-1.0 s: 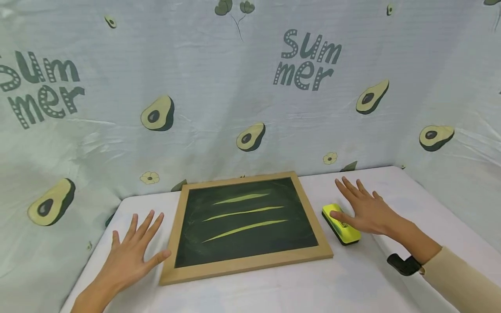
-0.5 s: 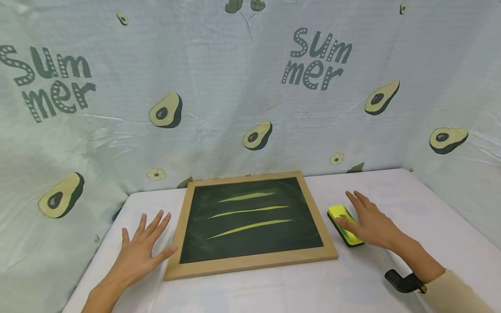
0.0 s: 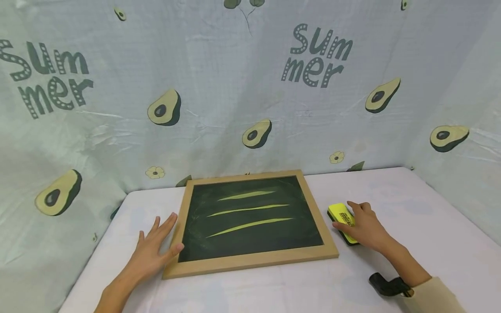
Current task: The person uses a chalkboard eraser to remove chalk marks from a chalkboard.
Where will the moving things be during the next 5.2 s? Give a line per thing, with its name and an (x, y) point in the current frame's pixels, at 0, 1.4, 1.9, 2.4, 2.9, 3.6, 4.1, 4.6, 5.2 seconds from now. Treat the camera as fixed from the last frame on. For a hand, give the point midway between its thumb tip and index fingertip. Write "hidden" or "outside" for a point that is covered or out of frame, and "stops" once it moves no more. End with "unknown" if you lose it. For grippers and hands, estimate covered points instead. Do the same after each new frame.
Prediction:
yellow chalkboard eraser: (345, 223) (301, 189) (290, 184) (284, 186) (284, 187) (267, 188) (249, 190) (236, 192) (226, 193)
right hand: (337, 214) (297, 189) (284, 184) (279, 185) (279, 186) (261, 186) (244, 188) (232, 190) (222, 191)

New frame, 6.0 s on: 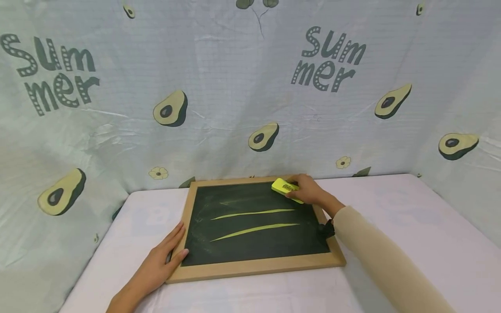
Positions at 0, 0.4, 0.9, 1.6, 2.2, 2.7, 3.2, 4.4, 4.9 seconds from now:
yellow chalkboard eraser: (287, 190) (289, 190) (281, 191) (246, 194) (232, 197) (238, 197) (267, 193) (291, 196) (287, 198)
right hand: (281, 188) (284, 188) (276, 189) (240, 192) (226, 195) (232, 196) (260, 192) (286, 194) (282, 196)

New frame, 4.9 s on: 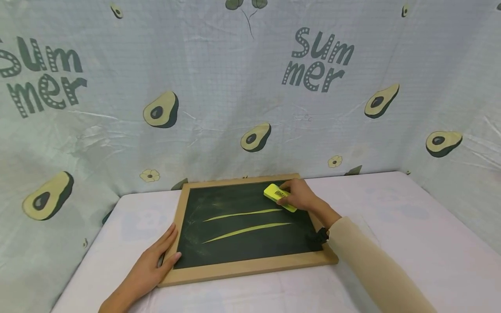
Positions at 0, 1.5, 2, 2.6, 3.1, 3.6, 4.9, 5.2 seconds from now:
yellow chalkboard eraser: (280, 197) (242, 205) (218, 210) (201, 215) (215, 212) (261, 200) (259, 202) (244, 204)
right hand: (275, 195) (236, 206) (214, 211) (196, 217) (211, 212) (255, 200) (254, 204) (239, 206)

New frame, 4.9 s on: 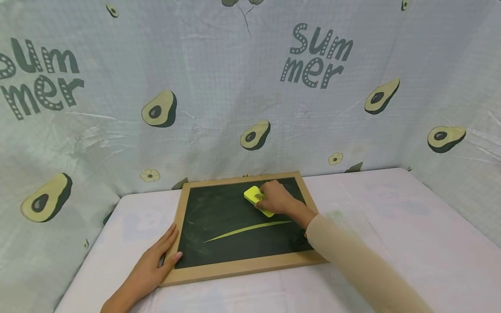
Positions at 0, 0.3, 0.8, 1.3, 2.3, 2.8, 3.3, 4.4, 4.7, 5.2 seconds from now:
yellow chalkboard eraser: (259, 201) (244, 202) (213, 209) (201, 216) (247, 208) (289, 212) (290, 213) (249, 221) (230, 225) (206, 234)
right hand: (254, 203) (239, 205) (210, 213) (194, 216) (240, 206) (283, 207) (284, 210) (243, 218) (225, 224) (202, 233)

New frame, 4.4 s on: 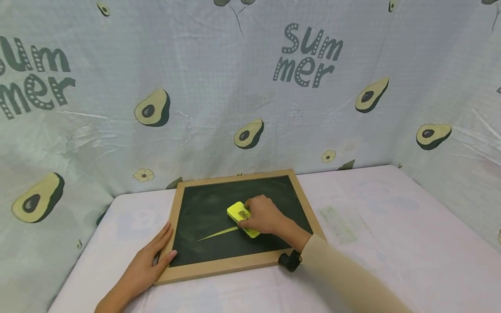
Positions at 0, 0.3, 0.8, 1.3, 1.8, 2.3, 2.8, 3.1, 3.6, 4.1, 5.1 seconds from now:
yellow chalkboard eraser: (243, 219) (225, 223) (200, 232) (212, 230) (260, 218) (290, 214) (286, 215) (266, 218) (220, 227) (203, 236) (248, 219)
right hand: (238, 216) (220, 222) (197, 231) (209, 228) (255, 214) (285, 211) (282, 210) (261, 213) (216, 223) (197, 233) (241, 216)

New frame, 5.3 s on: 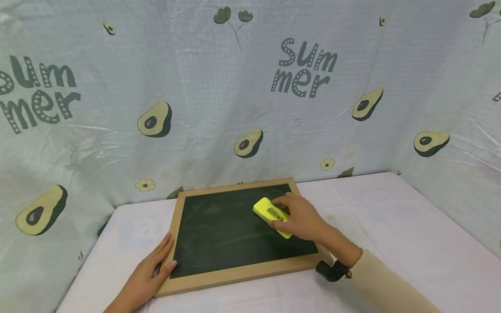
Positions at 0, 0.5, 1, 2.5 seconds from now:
yellow chalkboard eraser: (274, 217) (325, 219) (336, 225) (335, 229)
left hand: (173, 248) (174, 248) (174, 247) (159, 228)
right hand: (267, 214) (318, 213) (331, 220) (325, 196)

